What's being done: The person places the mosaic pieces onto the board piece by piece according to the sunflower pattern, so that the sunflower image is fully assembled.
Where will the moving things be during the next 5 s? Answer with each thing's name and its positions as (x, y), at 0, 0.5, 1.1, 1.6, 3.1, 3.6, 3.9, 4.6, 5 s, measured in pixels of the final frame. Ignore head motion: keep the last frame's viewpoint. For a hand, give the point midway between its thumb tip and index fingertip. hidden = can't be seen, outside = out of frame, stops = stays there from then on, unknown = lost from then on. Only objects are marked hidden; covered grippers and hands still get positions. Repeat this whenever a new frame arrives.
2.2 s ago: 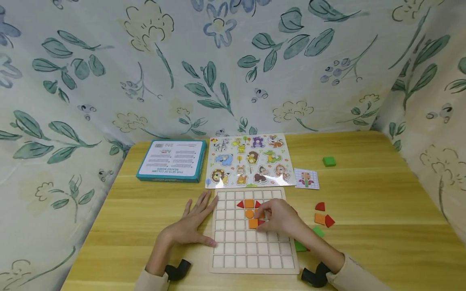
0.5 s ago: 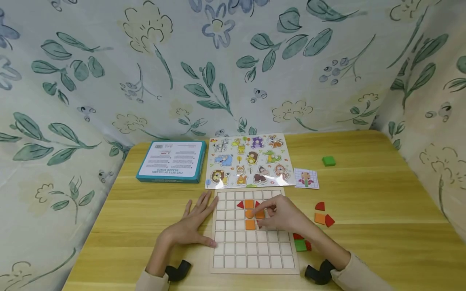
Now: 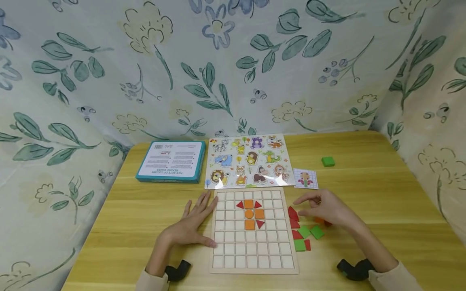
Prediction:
red triangle tile: (295, 217) (295, 214) (299, 210) (276, 208) (239, 223) stops
right hand: (300, 210) (301, 214) (304, 211) (281, 209) (243, 226) (244, 224) (264, 209) (307, 205) (318, 214)

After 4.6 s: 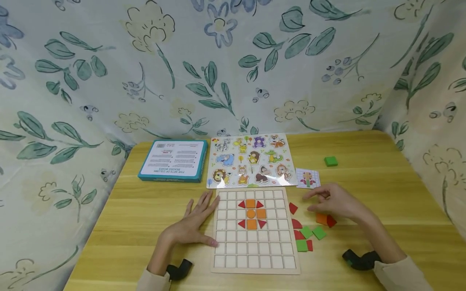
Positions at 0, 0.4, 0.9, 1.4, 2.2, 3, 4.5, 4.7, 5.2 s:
orange square tile: (321, 219) (322, 219) (316, 214) (316, 214) (313, 209) (301, 202) (242, 213) stops
right hand: (310, 205) (321, 214) (316, 210) (316, 211) (315, 209) (307, 204) (246, 215) stops

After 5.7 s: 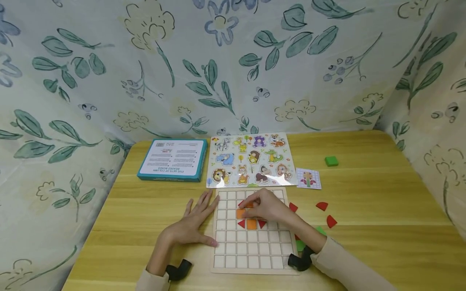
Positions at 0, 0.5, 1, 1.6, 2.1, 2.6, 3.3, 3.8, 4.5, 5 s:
green square tile: (306, 233) (306, 233) (306, 233) (306, 231) (304, 221) (303, 214) (268, 227) (252, 237) stops
red quarter-circle tile: (296, 225) (296, 225) (296, 225) (296, 222) (296, 213) (295, 208) stops
right hand: (245, 214) (285, 208) (303, 215) (310, 229) (311, 222) (310, 216) (275, 228) (259, 239) (257, 240) (261, 237)

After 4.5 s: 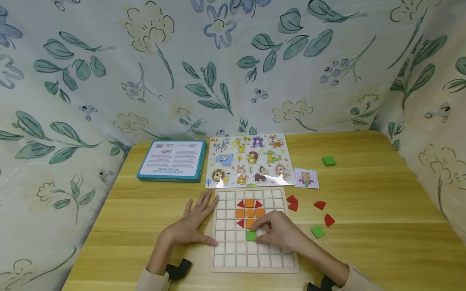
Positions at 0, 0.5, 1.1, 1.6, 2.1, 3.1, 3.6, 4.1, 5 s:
red quarter-circle tile: (292, 199) (292, 199) (292, 201) (293, 202) (294, 207) (278, 213) (262, 235) stops
red quarter-circle tile: (293, 207) (293, 207) (293, 207) (294, 209) (293, 215) (295, 226) stops
right hand: (256, 238) (260, 235) (299, 204) (297, 200) (301, 208) (285, 213) (265, 237) (267, 237) (270, 233)

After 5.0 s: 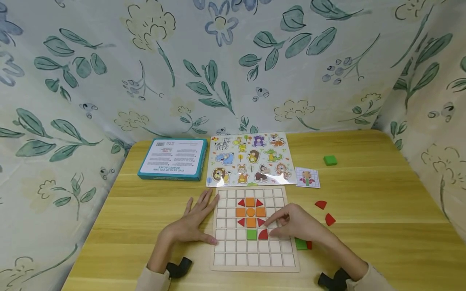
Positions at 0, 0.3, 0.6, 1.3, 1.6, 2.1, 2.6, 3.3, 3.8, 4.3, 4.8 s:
green square tile: (319, 231) (319, 231) (319, 231) (313, 230) (312, 228) (306, 222) (276, 233) (253, 247) stops
right hand: (271, 232) (296, 219) (310, 225) (320, 228) (319, 228) (313, 223) (282, 233) (259, 251) (256, 250) (257, 245) (296, 216)

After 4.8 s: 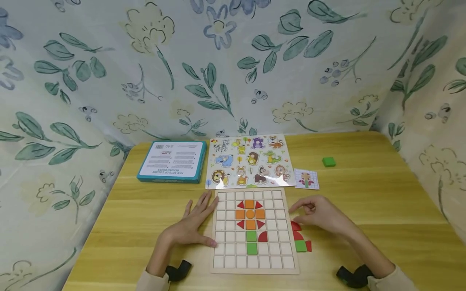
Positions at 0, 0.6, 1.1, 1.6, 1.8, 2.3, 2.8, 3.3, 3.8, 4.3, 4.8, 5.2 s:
red quarter-circle tile: (295, 226) (299, 216) (298, 216) (292, 214) (279, 226) (274, 235) stops
red quarter-circle tile: (297, 236) (297, 236) (297, 236) (297, 236) (297, 236) (297, 236) (297, 236) (297, 236) (297, 236) (297, 236) (297, 235) (302, 226)
right hand: (295, 218) (301, 216) (300, 218) (293, 217) (280, 227) (274, 237) (275, 238) (274, 239) (276, 238) (301, 215) (300, 231) (303, 224)

